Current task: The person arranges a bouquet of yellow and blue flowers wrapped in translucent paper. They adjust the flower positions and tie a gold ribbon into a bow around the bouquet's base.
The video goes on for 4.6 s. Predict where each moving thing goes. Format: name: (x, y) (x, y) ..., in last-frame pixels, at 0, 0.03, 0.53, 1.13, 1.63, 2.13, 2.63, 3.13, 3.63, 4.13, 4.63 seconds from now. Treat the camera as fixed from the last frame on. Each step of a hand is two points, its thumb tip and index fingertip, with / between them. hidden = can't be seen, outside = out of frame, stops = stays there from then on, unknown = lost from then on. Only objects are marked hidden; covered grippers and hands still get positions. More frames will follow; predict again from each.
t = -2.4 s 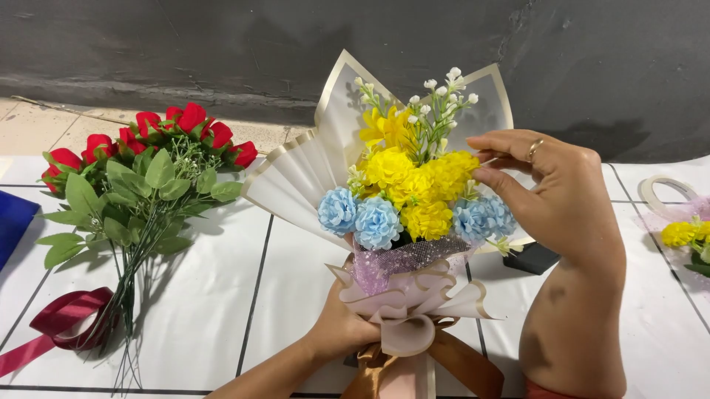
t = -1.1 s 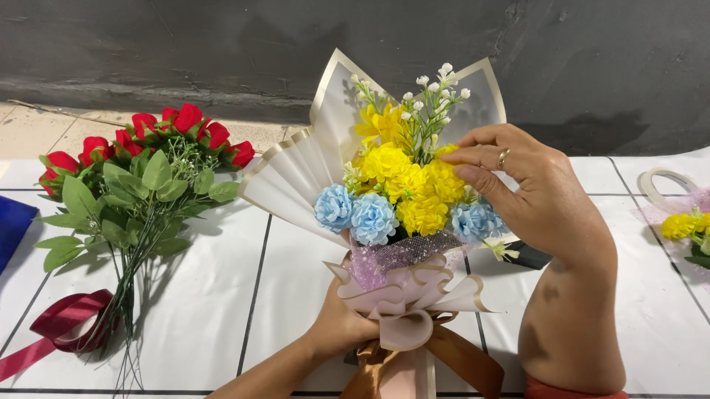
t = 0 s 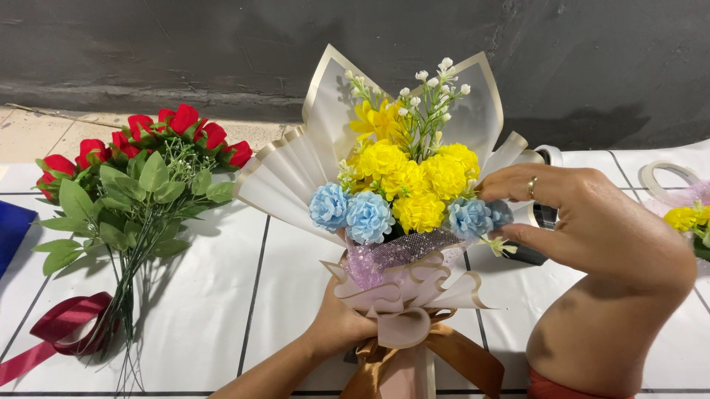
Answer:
right hand: (503, 230)/(479, 198) (504, 225)/(478, 198) (503, 219)/(504, 184) (484, 222)/(474, 213) (498, 264)/(481, 232) (501, 203)/(496, 173) (477, 218)/(468, 212) (418, 225)/(413, 209) (419, 251)/(409, 234) (411, 211)/(405, 183) (408, 230)/(398, 167)

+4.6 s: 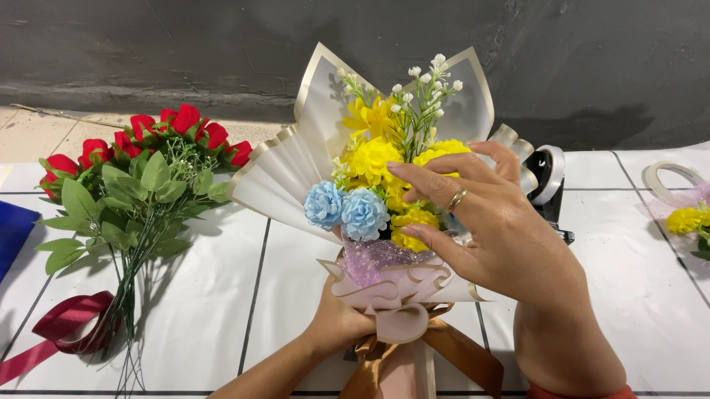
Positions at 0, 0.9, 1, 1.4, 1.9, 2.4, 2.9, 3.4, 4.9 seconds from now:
wrapped yellow and blue bouquet with gold bow: (394, 236) (394, 237) (394, 237) (394, 237) (393, 238) (393, 235) (381, 228) (369, 221) (387, 235)
left hand: (408, 318)/(397, 266) (405, 319)/(398, 273) (405, 319)/(396, 274) (405, 319)/(397, 275) (405, 321)/(397, 276) (405, 318)/(394, 266) (396, 288)/(384, 245) (379, 271)/(379, 241) (319, 203)/(326, 253)
right hand: (408, 229)/(398, 165) (465, 164)/(447, 157) (452, 180)/(436, 180) (454, 183)/(439, 178) (479, 164)/(457, 131) (430, 185)/(414, 163) (512, 142)/(556, 93) (446, 245)/(458, 257) (391, 308)/(402, 273)

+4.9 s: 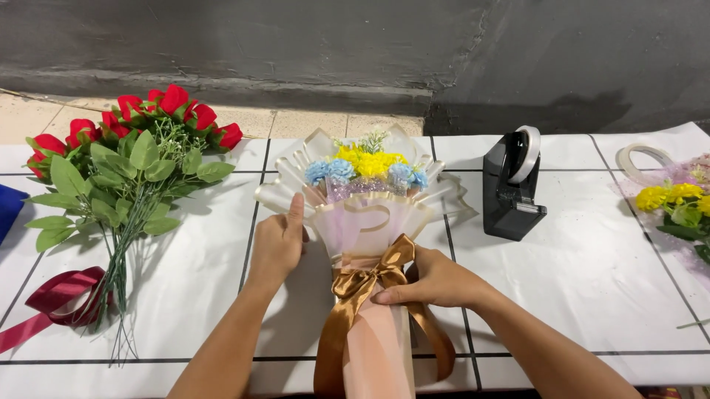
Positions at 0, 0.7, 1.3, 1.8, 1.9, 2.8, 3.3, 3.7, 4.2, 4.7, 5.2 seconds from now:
wrapped yellow and blue bouquet with gold bow: (368, 227) (358, 226) (359, 231) (360, 226) (362, 226) (360, 227) (352, 227) stops
left hand: (301, 195)/(309, 246) (340, 169)/(341, 169) (350, 172)/(345, 175) (354, 178)/(349, 179) (357, 175)/(351, 176) (349, 189)/(352, 188) (333, 186)/(344, 185) (321, 186)/(330, 186) (313, 193)/(320, 192) (308, 184)/(313, 183) (301, 185)/(308, 189)
right hand: (370, 299)/(385, 265) (387, 251)/(402, 244) (369, 288)/(388, 283) (415, 227)/(417, 256) (413, 226)/(416, 257) (421, 206)/(420, 203) (380, 170)/(372, 155) (391, 178)/(375, 167) (381, 185)/(378, 178) (382, 184)/(382, 181) (384, 182)/(384, 181)

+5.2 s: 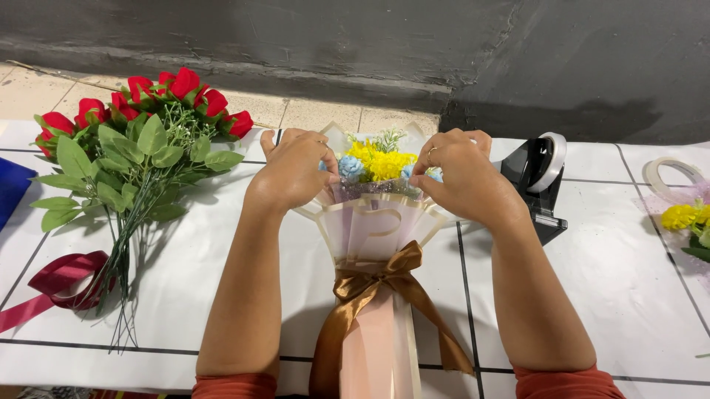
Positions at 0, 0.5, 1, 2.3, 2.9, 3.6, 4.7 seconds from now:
left hand: (329, 178)/(336, 183) (348, 177)/(353, 182) (340, 182)/(358, 186) (334, 181)/(349, 179) (348, 185)/(362, 184) (356, 196)/(369, 190) (296, 155)/(299, 165)
right hand: (417, 181)/(416, 180) (409, 178)/(402, 172) (400, 178)/(397, 171) (407, 181)/(404, 173) (390, 198)/(383, 179) (388, 215)/(388, 191) (410, 223)/(407, 196)

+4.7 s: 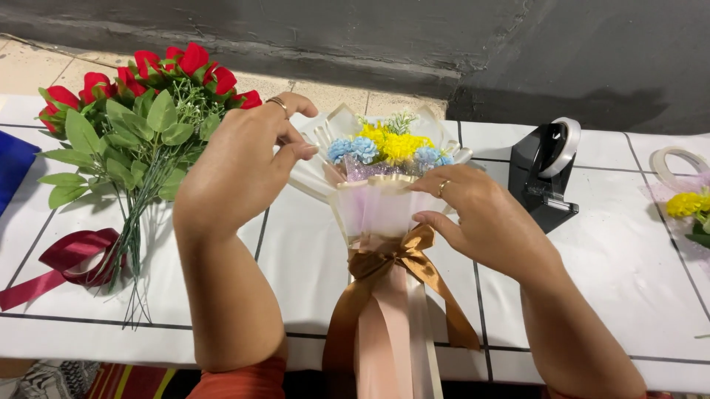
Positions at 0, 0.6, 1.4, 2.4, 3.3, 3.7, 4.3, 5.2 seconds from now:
left hand: (302, 144)/(304, 155) (379, 234)/(379, 222) (376, 244)/(375, 243) (368, 267)/(378, 249) (378, 252)/(372, 245) (378, 241)/(376, 243) (383, 259)/(368, 247) (382, 241)/(381, 245)
right hand: (417, 216)/(414, 188) (372, 293)/(391, 222) (366, 320)/(391, 216) (396, 255)/(386, 255) (399, 255)/(391, 263) stops

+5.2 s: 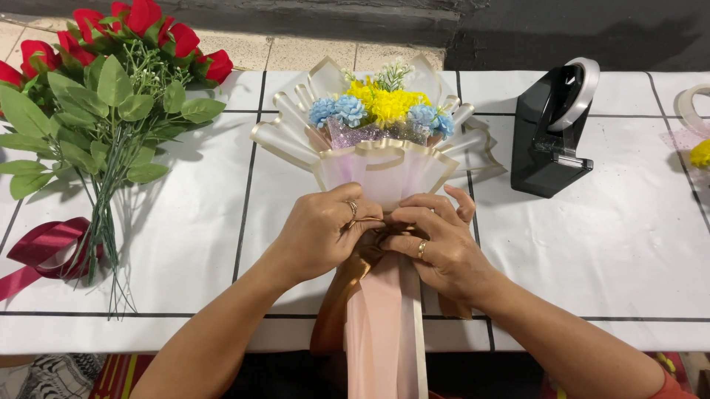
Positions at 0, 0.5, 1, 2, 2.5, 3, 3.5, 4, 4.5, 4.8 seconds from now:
left hand: (373, 218)/(372, 222) (377, 208)/(375, 215) (369, 228)/(363, 233) (367, 208)/(372, 199) (360, 194)/(355, 178) (365, 238)/(337, 252) (376, 239)/(371, 240) (375, 231)/(378, 228) (380, 228)/(381, 229) (387, 225)/(391, 230)
right hand: (396, 235)/(386, 249) (393, 235)/(385, 249) (393, 240)/(381, 245) (376, 230)/(379, 235) (377, 247)/(376, 251) (376, 244)/(385, 219) (383, 244)/(389, 226) (408, 222)/(413, 223) (396, 229)/(393, 227) (395, 239)/(386, 240)

